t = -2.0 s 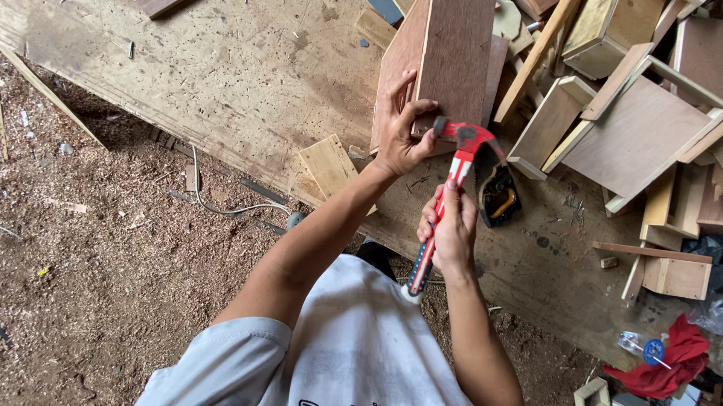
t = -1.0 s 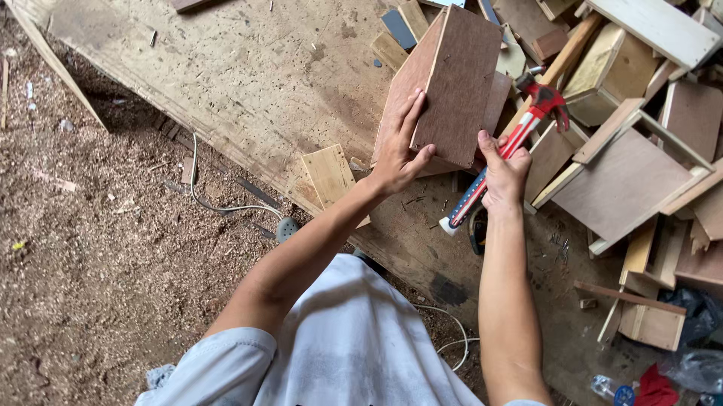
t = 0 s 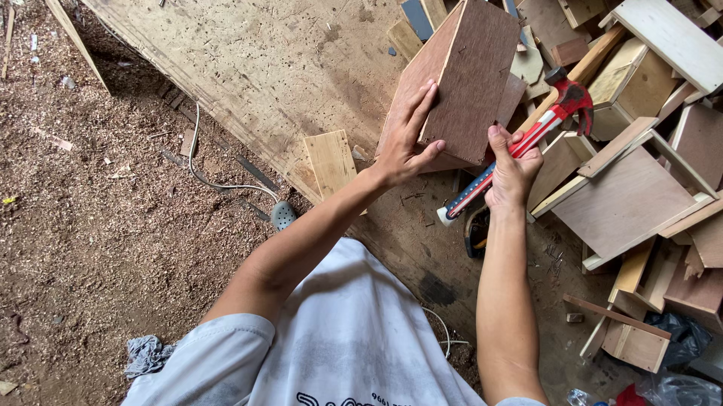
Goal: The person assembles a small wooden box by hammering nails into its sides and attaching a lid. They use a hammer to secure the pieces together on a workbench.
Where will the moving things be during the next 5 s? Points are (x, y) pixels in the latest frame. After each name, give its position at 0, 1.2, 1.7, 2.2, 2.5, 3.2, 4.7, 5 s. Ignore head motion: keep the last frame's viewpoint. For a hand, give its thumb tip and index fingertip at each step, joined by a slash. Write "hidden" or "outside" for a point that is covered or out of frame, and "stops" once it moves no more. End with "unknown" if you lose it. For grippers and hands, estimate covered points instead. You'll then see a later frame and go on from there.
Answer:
red claw hammer: (528, 139) (522, 149) (492, 189) (473, 196) (486, 200) (464, 202) (460, 194) (536, 173)
left hand: (445, 145)/(433, 87) (451, 147)/(449, 116) (442, 146)/(442, 116) (443, 148)/(443, 116) (443, 150)/(442, 117) (444, 154)/(444, 120) (448, 159)/(446, 121) (446, 147)/(445, 111)
right hand: (494, 132)/(511, 140) (488, 142)/(504, 151) (491, 189)/(479, 201) (469, 197)/(459, 205) (473, 199)/(466, 204) (465, 199)/(456, 210) (454, 194)/(458, 207) (511, 163)/(508, 179)

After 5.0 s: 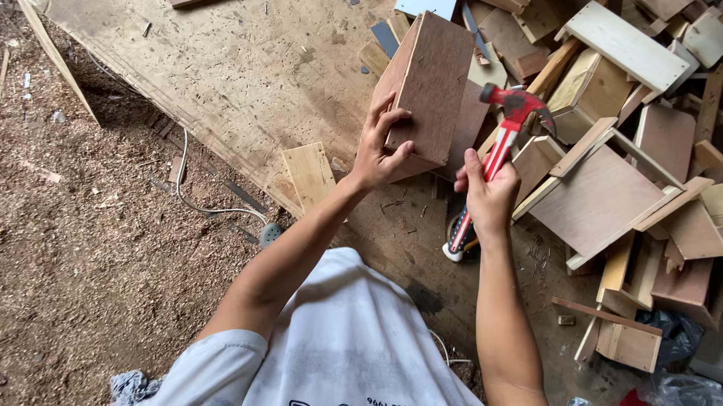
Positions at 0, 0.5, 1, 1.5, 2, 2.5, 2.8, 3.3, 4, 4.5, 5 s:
red claw hammer: (495, 160) (484, 132) (503, 157) (465, 206) (490, 132) (489, 120) (487, 123) (514, 115) (417, 120) (414, 117) (415, 124)
reddish-brown plywood box: (425, 95) (417, 93) (412, 100) (407, 111) (404, 106) (410, 98) (409, 100) (406, 98) (403, 100) (400, 102) (402, 106)
left hand: (412, 146)/(407, 114) (409, 148)/(389, 95) (370, 78)/(361, 48) (353, 50)/(373, 44) (339, 110)/(333, 97) (366, 101)/(336, 88) (363, 100)/(337, 80) (360, 100)/(330, 69) (360, 102)/(331, 67) (355, 112)/(332, 101) (354, 113)/(338, 105)
right hand: (471, 154)/(471, 169) (451, 134)/(466, 139) (477, 142)/(488, 164) (447, 187)/(450, 204) (463, 117)/(480, 130) (457, 110)/(479, 111) (457, 111)/(475, 116) (492, 112)/(492, 115) (412, 113)/(414, 138) (399, 108)/(407, 132) (401, 108)/(409, 136)

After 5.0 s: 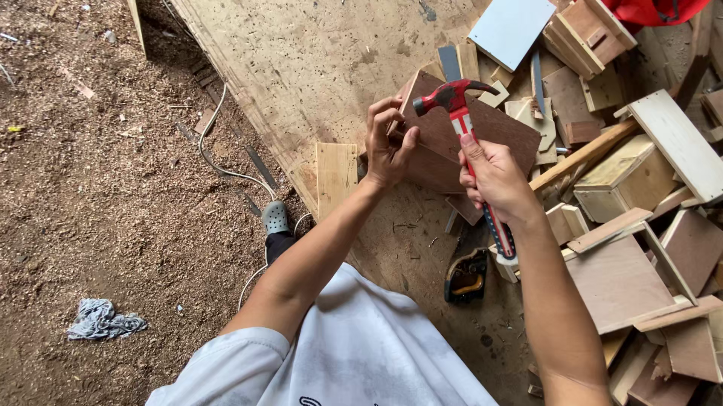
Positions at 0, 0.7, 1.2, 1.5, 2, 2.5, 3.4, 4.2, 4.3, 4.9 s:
red claw hammer: (473, 156) (479, 155) (478, 150) (481, 147) (491, 139) (471, 168) (478, 156) (501, 151) (518, 150) (533, 159)
left hand: (415, 126)/(403, 113) (419, 130)/(405, 112) (416, 129)/(403, 114) (416, 129)/(402, 112) (418, 130)/(403, 112) (421, 129)/(408, 88) (416, 128)/(407, 96) (414, 128)/(409, 98) stops
right hand: (465, 136)/(462, 165) (471, 136)/(470, 172) (467, 137)/(470, 171) (469, 134)/(469, 169) (474, 132)/(474, 160) (458, 159)/(469, 175) (467, 146)/(471, 168) (492, 139)/(488, 164) (501, 141)/(505, 166) (489, 180)/(523, 170)

